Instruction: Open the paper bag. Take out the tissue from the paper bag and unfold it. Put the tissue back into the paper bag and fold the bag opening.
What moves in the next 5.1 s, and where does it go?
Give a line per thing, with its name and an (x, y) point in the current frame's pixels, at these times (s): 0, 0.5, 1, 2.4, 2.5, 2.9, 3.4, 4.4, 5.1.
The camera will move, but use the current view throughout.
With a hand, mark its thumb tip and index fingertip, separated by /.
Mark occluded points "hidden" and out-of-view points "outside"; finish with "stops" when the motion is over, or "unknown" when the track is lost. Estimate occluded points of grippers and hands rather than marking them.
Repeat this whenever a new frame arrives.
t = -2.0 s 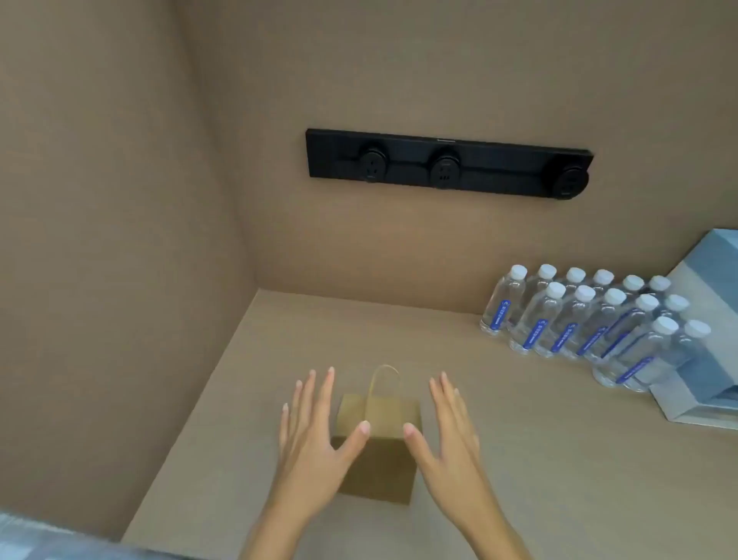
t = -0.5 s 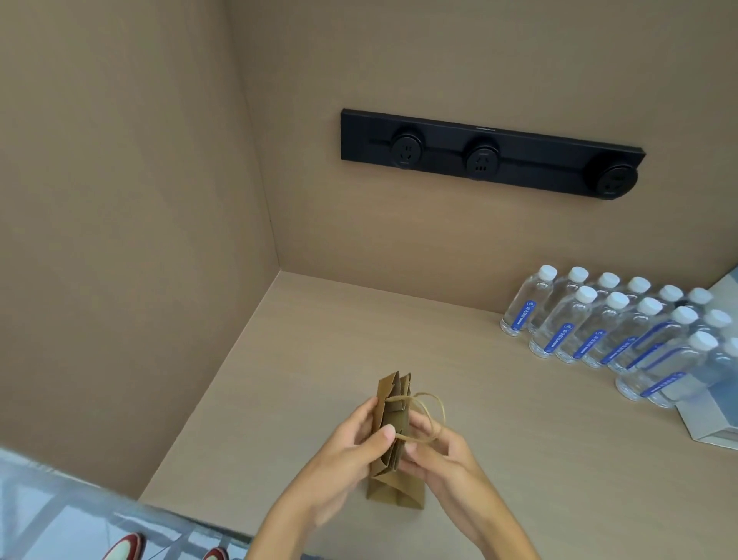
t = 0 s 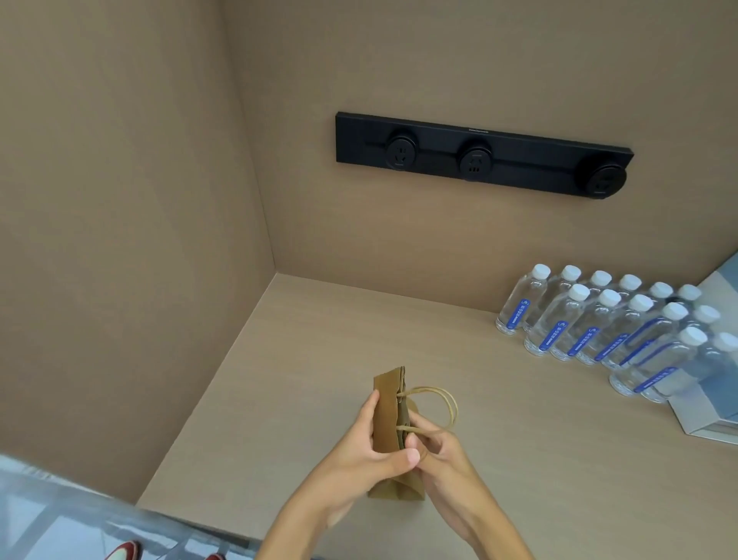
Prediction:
brown paper bag with handles: (394, 436) (396, 433) (401, 429) (431, 439) (426, 441) (420, 435) (400, 379) (400, 379) (426, 445)
white tissue: hidden hidden (400, 429) (405, 453) (401, 456) (401, 430) (456, 408) (461, 389) (404, 435)
left hand: (419, 458)/(379, 392) (382, 435)/(400, 424) (339, 399)/(336, 403) (378, 455)/(389, 399) (377, 448)/(384, 398) (375, 411)/(381, 374) (416, 398)/(415, 357) (442, 378)/(440, 383) (371, 426)/(389, 413)
right hand: (398, 427)/(385, 399) (402, 435)/(388, 420) (432, 458)/(432, 405) (431, 472)/(421, 454) (432, 483)/(409, 463) (415, 425)/(422, 437) (474, 403)/(469, 328) (472, 393)/(459, 375) (435, 462)/(420, 439)

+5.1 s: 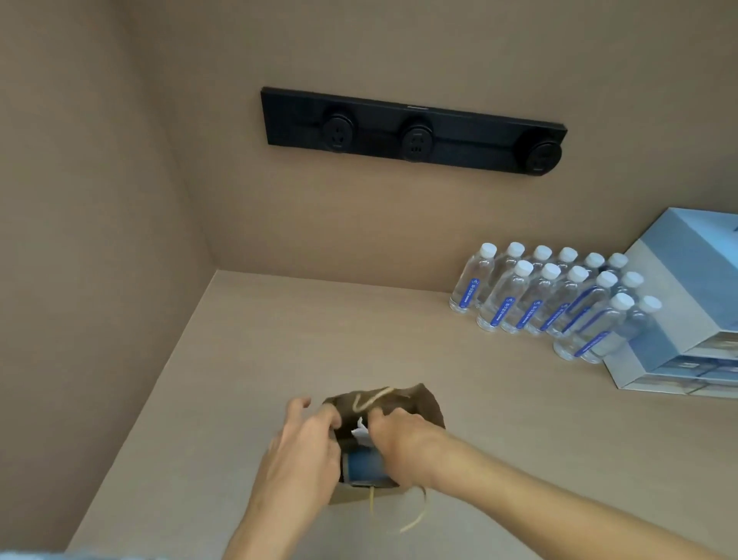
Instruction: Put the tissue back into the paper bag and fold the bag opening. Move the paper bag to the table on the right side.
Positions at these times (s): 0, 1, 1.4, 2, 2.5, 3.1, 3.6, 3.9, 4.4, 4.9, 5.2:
brown paper bag with handles: (383, 445) (373, 437) (374, 433) (374, 438) (374, 449) (376, 452) (378, 466) (375, 460) (378, 461) outside outside
left hand: (324, 433)/(344, 415) (325, 457)/(341, 397) (325, 457)/(341, 398) (327, 455)/(331, 399) (328, 449)/(343, 397) (338, 420)/(357, 390) (330, 398)/(365, 424) (348, 464)/(357, 422) (352, 445)/(354, 457) outside outside
right hand: (394, 458)/(378, 436) (356, 447)/(358, 444) (360, 453)/(357, 459) (390, 465)/(398, 472) (381, 436)/(388, 446) (370, 439)/(366, 449) (424, 390)/(399, 417) (393, 464)/(394, 426) (408, 454)/(408, 455) outside outside

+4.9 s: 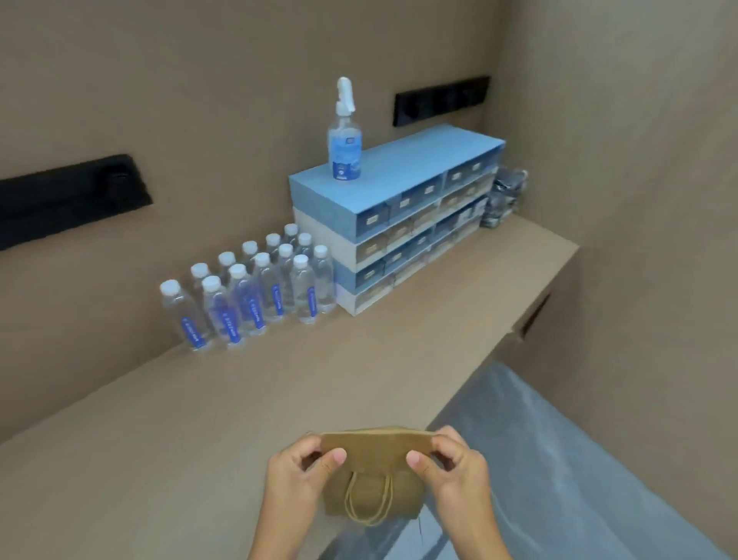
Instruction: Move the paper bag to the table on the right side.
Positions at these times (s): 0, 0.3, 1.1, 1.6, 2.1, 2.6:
brown paper bag with handles: (374, 471) (598, 457) (721, 296) (633, 228) (526, 207) (500, 225)
left hand: (343, 457)/(346, 466) (556, 427)/(575, 427) (698, 273)/(704, 275) (616, 218)/(620, 217) (512, 208)/(520, 199) (489, 229)/(496, 226)
right hand: (405, 460)/(408, 471) (630, 461)/(643, 470) outside (647, 230)/(650, 227) (528, 202)/(528, 200) (500, 220)/(499, 216)

